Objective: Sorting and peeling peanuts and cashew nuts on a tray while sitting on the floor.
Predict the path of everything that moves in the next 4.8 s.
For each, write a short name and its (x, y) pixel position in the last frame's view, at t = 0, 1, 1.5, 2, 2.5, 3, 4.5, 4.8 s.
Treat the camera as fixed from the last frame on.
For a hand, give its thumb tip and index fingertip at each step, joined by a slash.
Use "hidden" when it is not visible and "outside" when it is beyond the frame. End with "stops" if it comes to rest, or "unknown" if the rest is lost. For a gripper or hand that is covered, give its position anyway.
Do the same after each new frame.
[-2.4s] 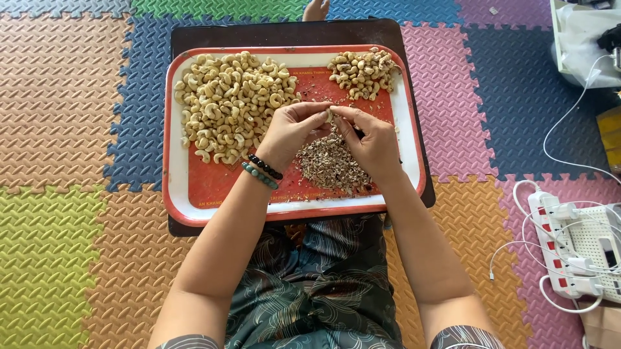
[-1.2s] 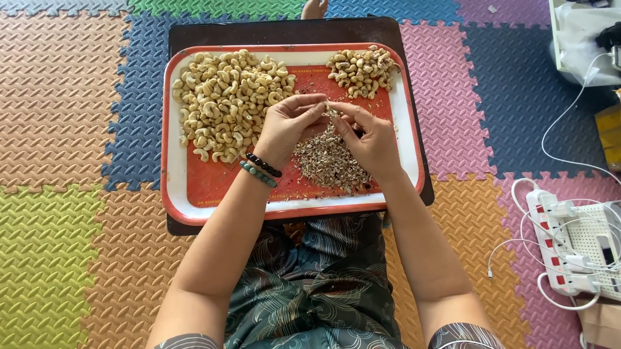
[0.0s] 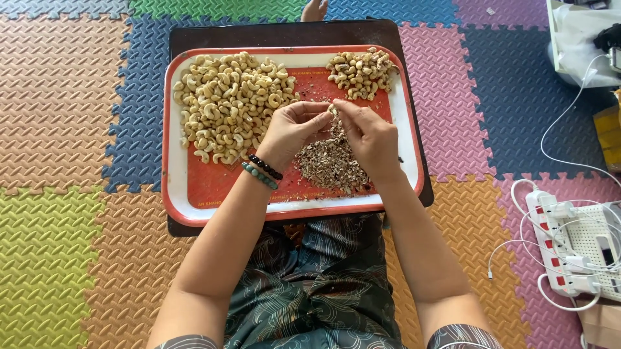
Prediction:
small black-handled knife: (361, 133) (397, 90) (403, 114) (360, 111) (357, 124) stops
cashew nut: (332, 111) (295, 89) hidden hidden hidden hidden hidden hidden
left hand: (327, 113)/(326, 106) (300, 100)/(293, 81) (312, 108)/(314, 87) (328, 112)/(323, 91) (326, 112)/(318, 105) (329, 116)/(323, 111) (327, 115)/(324, 109) (322, 104)/(324, 100)
right hand: (342, 113)/(335, 102) (391, 95)/(396, 61) (374, 102)/(378, 69) (339, 105)/(348, 71) (334, 116)/(331, 97) stops

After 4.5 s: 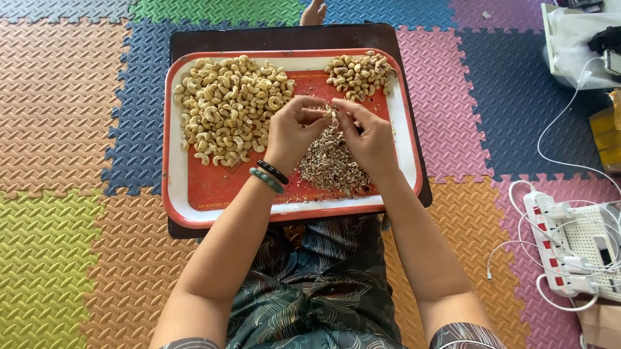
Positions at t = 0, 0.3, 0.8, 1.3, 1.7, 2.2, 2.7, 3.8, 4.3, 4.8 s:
small black-handled knife: (358, 127) (357, 127) (355, 128) (360, 128) (399, 100) (398, 115) (347, 110) (351, 120) stops
cashew nut: (330, 111) (328, 107) (329, 109) (333, 111) (304, 97) hidden hidden hidden hidden hidden
left hand: (326, 117)/(323, 111) (321, 107)/(323, 102) (326, 114)/(326, 110) (329, 115)/(329, 109) (307, 102)/(306, 94) (314, 112)/(316, 98) (321, 109)/(323, 101) (322, 108)/(322, 94) (320, 110)/(320, 98) (323, 112)/(321, 101)
right hand: (339, 112)/(330, 100) (336, 115)/(331, 100) (334, 115)/(330, 104) (336, 117)/(332, 103) (380, 93)/(386, 65) (366, 105)/(366, 69) (326, 113)/(326, 72) (331, 111)/(325, 96) (327, 115)/(323, 99) (328, 111)/(322, 101)

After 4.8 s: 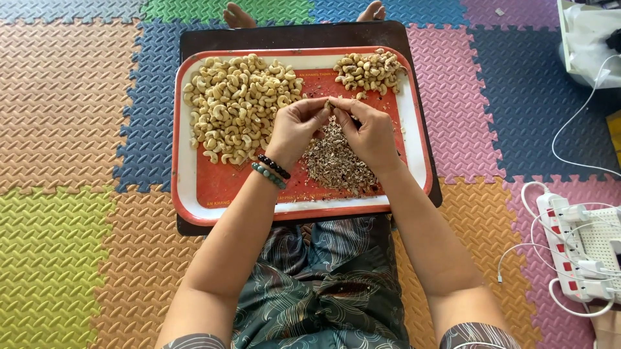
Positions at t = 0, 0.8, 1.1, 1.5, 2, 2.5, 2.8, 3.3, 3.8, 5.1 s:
left hand: (328, 112)/(327, 101) (326, 109)/(327, 98) (324, 107)/(326, 97) (328, 107)/(327, 100) (320, 102)/(319, 99) (321, 103)/(319, 101) (321, 102)/(319, 99) (318, 101)/(318, 99) (318, 101)/(318, 93) (323, 105)/(323, 93)

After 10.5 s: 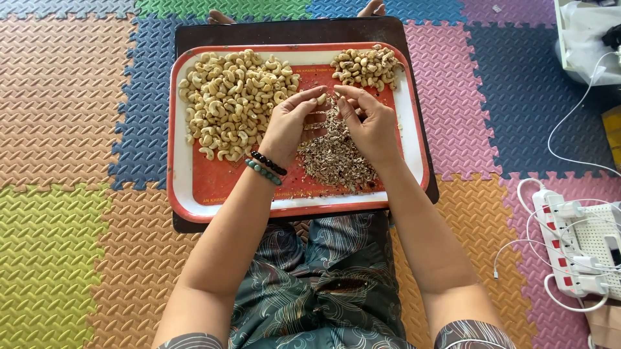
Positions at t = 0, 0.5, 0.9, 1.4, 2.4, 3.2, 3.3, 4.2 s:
small black-handled knife: (360, 113) (363, 111) (355, 115) (396, 100) (363, 114) (354, 118) stops
right hand: (339, 99)/(335, 88) (341, 98)/(337, 85) (333, 103)/(328, 91) (378, 82)/(388, 59) (340, 102)/(339, 76) (331, 107)/(327, 89) stops

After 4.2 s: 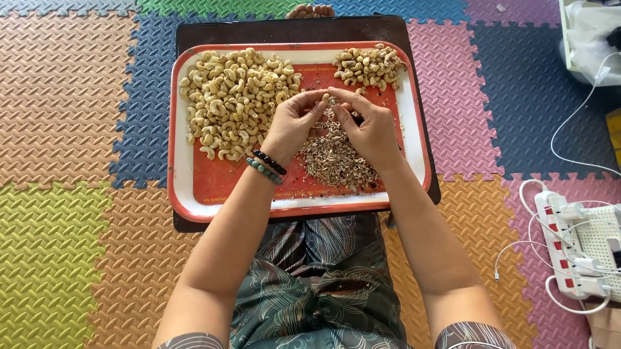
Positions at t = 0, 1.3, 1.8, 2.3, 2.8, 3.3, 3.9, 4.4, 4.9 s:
small black-handled knife: (356, 116) (360, 120) (380, 105) (391, 113) (351, 111) (353, 116) (352, 118) (356, 117) (358, 121)
left hand: (323, 102)/(325, 91) (315, 97)/(325, 99) (312, 92)/(319, 95) (309, 95)/(309, 76) (330, 109)/(328, 95) (321, 99)/(323, 89) (324, 101)/(325, 97) (321, 98)/(324, 92) (321, 97)/(326, 103)
right hand: (335, 105)/(328, 89) (336, 106)/(329, 95) (361, 89)/(363, 73) (368, 96)/(360, 62) (330, 109)/(330, 76) (333, 106)/(327, 88) (333, 107)/(327, 93) (336, 104)/(330, 85) (336, 104)/(329, 96)

